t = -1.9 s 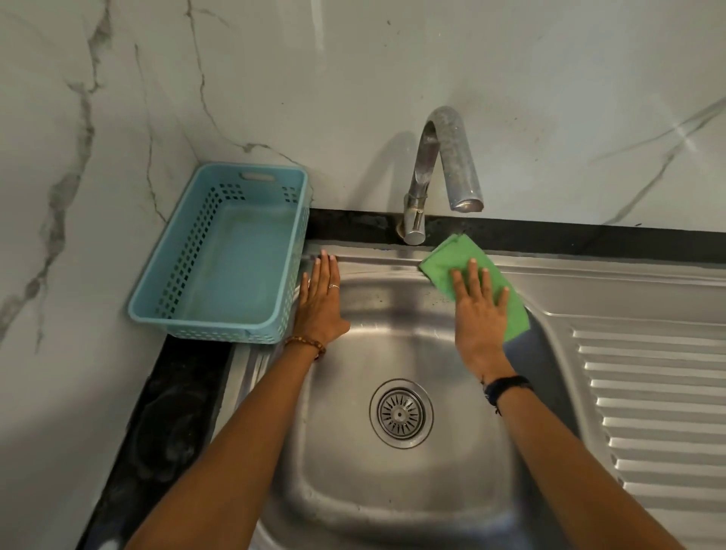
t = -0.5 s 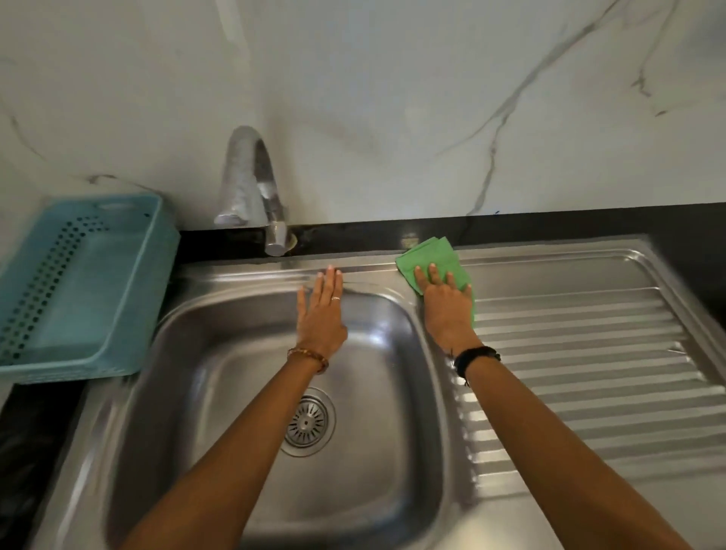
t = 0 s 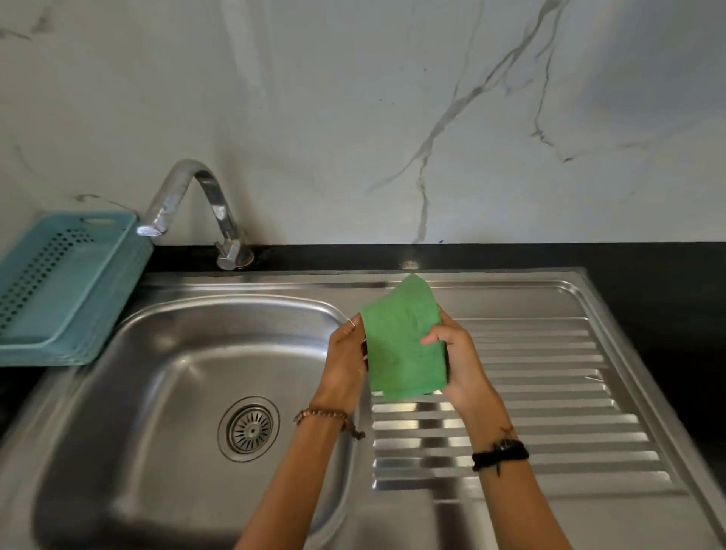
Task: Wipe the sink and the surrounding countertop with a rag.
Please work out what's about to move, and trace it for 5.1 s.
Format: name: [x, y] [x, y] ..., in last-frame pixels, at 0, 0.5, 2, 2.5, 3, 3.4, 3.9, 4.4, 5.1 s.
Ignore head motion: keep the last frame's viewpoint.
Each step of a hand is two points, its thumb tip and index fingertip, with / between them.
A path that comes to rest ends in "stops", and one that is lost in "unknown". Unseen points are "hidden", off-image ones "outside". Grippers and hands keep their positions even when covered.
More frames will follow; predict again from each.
green cleaning rag: [404, 338] [373, 390] [437, 322] [376, 305] [543, 314] [450, 317] [514, 313] [577, 345] [583, 368]
left hand: [373, 316]/[396, 318] [375, 347]/[387, 354] [363, 351]/[323, 295] [361, 349]/[319, 290] [449, 359]/[402, 306] [449, 366]/[402, 294] [504, 357]/[466, 301] [509, 356]/[495, 313] [514, 353]/[489, 312]
right hand: [416, 344]/[404, 305] [389, 359]/[379, 328] [410, 332]/[422, 294] [344, 316]/[334, 292] [513, 304]/[510, 281] [419, 315]/[412, 293] [490, 306]/[481, 289] [545, 327]/[566, 311] [552, 357]/[565, 333]

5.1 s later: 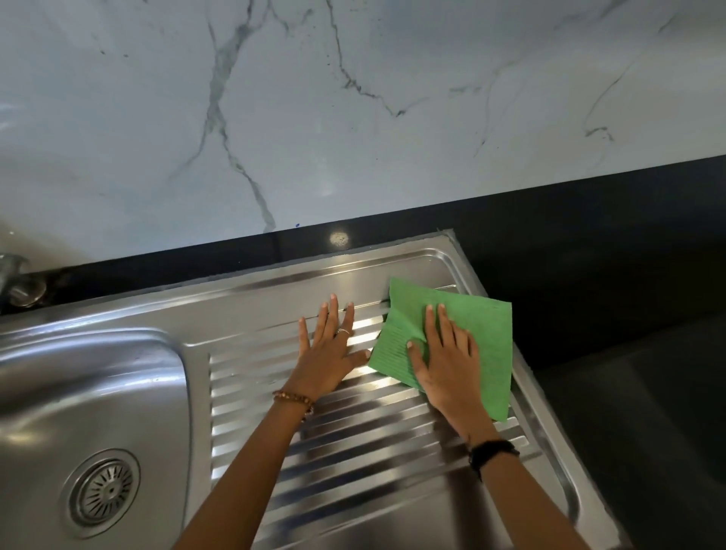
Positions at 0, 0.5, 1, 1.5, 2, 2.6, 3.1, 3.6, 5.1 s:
green cleaning rag: [446, 345] [446, 309] [277, 355] [241, 384] [440, 341] [448, 353] [364, 376] [228, 408] [413, 401]
left hand: [375, 345]/[351, 301] [261, 418]/[208, 374] [214, 407]/[160, 383] [214, 440]/[156, 404] [323, 473]/[277, 393] [324, 471]/[280, 396] [272, 502]/[192, 454] [275, 508]/[173, 464] outside/[207, 506]
right hand: [412, 341]/[431, 308] [419, 294]/[429, 267] [241, 349]/[246, 313] [194, 419]/[178, 382] [416, 328]/[410, 298] [430, 329]/[441, 301] [331, 361]/[342, 328] [180, 436]/[173, 395] [378, 394]/[378, 354]

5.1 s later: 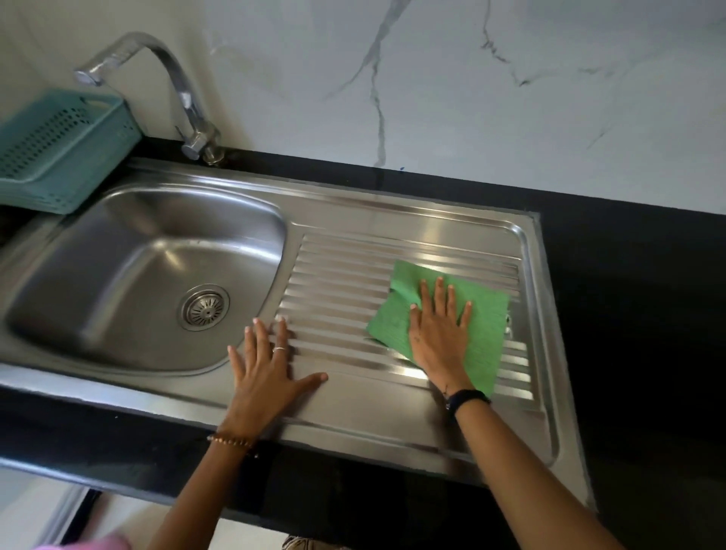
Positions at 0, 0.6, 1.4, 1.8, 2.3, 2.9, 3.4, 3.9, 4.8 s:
green cleaning rag: [442, 324] [307, 305] [509, 363] [365, 330] [341, 342] [508, 375] [297, 326] [462, 372] [294, 340]
left hand: [326, 373]/[273, 313] [313, 375]/[249, 321] [361, 391]/[339, 338] [314, 380]/[258, 329] [329, 393]/[280, 332] [343, 404]/[320, 348] [314, 393]/[256, 338] [342, 408]/[291, 347] [292, 391]/[217, 340]
right hand: [416, 304]/[429, 278] [276, 301]/[278, 273] [487, 350]/[499, 321] [333, 318]/[336, 289] [315, 346]/[307, 318] [472, 369]/[478, 338] [255, 336]/[256, 304] [428, 366]/[426, 331] [257, 360]/[250, 327]

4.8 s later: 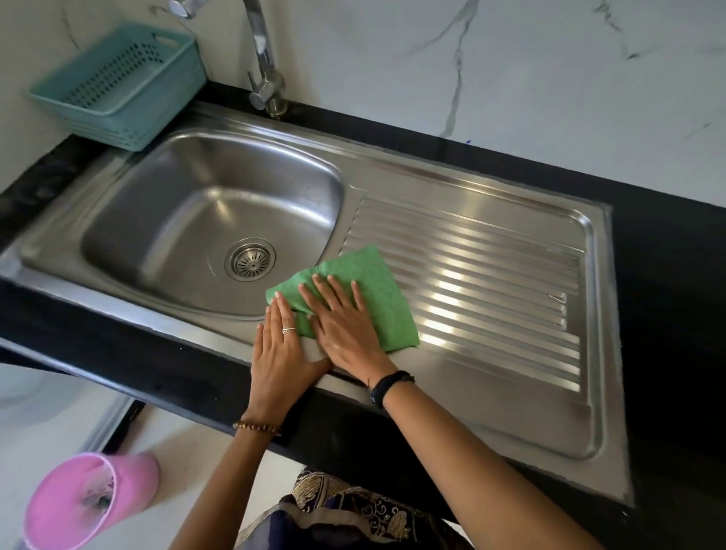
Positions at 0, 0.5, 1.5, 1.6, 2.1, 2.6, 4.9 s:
green cleaning rag: [346, 302] [522, 382] [464, 382] [430, 369] [297, 298] [311, 348] hidden
left hand: [342, 349]/[277, 291] [418, 394]/[391, 324] [315, 366]/[286, 306] [299, 352]/[270, 301] [213, 319]/[213, 285] [167, 331]/[177, 303] unknown
right hand: [310, 315]/[304, 283] [487, 379]/[486, 341] [426, 407]/[409, 366] [392, 398]/[375, 360] [257, 307]/[249, 284] [279, 362]/[266, 335] unknown

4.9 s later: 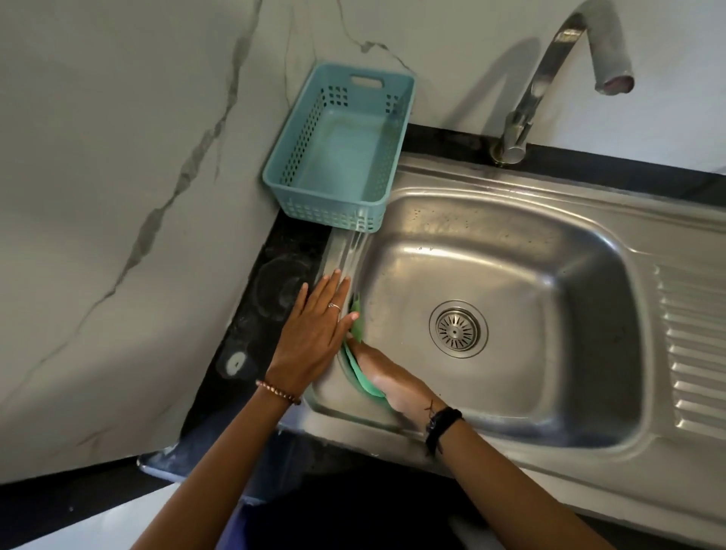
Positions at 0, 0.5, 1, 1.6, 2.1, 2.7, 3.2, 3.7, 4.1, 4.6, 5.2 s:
green cleaning rag: hidden [380, 246] [371, 270] [391, 386] [410, 397] [566, 429] [522, 427] [571, 418] [592, 321] [591, 292] [571, 262]

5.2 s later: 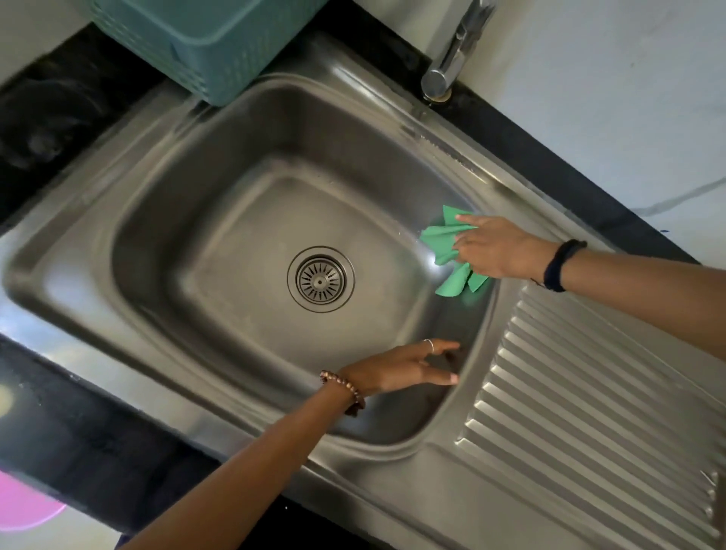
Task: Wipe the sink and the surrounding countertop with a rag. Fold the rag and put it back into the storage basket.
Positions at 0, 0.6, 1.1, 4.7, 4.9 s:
green cleaning rag: [456, 249] [452, 228] [431, 189] [318, 284] [296, 277]
left hand: [454, 381]/[459, 345] [447, 383]/[459, 344] [443, 389]/[455, 345] [285, 216]/[339, 244] [267, 249]/[302, 214]
right hand: [475, 257]/[474, 264] [492, 251]/[454, 236] [478, 212]/[415, 196] unknown

